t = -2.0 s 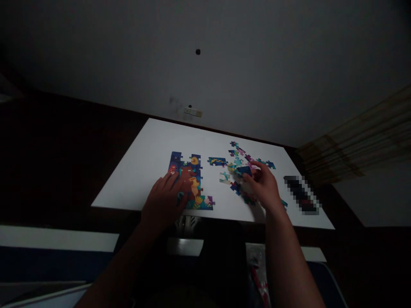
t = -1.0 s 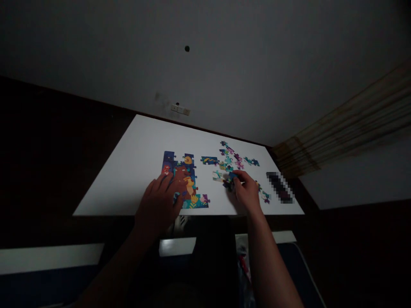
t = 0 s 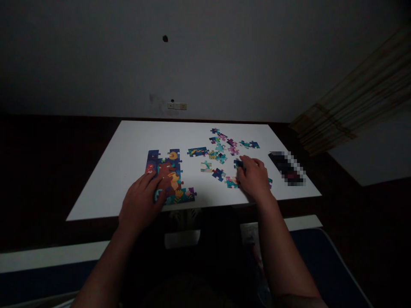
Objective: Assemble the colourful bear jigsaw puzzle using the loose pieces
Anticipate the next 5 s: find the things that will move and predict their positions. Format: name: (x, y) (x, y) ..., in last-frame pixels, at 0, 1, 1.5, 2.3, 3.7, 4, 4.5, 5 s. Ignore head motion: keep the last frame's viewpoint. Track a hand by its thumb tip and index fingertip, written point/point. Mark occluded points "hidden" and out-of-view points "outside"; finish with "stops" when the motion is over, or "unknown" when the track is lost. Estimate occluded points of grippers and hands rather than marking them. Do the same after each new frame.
right hand: (238, 170)/(234, 161) (240, 168)/(234, 162) (239, 169)/(234, 164) (238, 170)/(232, 165) (277, 180)/(270, 179) (270, 183)/(264, 182) stops

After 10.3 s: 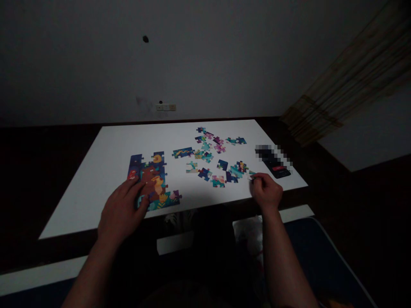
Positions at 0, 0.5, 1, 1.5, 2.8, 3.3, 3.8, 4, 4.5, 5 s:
teal patterned puzzle piece: (236, 172) (236, 172) (236, 172) (234, 170) (237, 155) stops
right hand: (257, 179)/(252, 179) (256, 180)/(252, 179) (258, 179)/(253, 177) (232, 175)/(232, 168) (257, 152)/(255, 151) (257, 153)/(254, 151) (254, 155)/(251, 152) (244, 151)/(241, 149) (229, 145)/(231, 143) (228, 142)/(230, 140)

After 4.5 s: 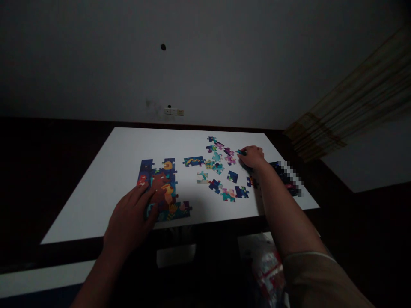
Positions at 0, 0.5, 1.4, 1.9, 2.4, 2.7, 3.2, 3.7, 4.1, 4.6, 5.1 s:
turquoise leaf-patterned puzzle piece: (242, 152) (241, 156) (183, 188) (181, 194) stops
right hand: (239, 157)/(242, 156) (240, 154)/(242, 153) (185, 193)/(173, 182) (183, 192)/(170, 188) (182, 213)/(175, 207) (173, 210)/(174, 192) (248, 189)/(243, 187) (268, 200)/(266, 193) (265, 202)/(261, 193) stops

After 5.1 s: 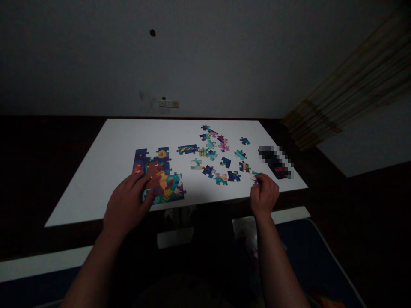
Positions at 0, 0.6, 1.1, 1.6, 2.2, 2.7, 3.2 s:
pale green puzzle piece: (196, 163) (196, 163) (196, 163) (196, 163) (196, 163) (194, 166) (177, 168)
right hand: (255, 185)/(253, 177) (254, 185)/(260, 174) (255, 185)/(258, 174) (254, 184)/(257, 174) (210, 176)/(204, 167) (203, 183)/(193, 172) (169, 167)/(177, 166)

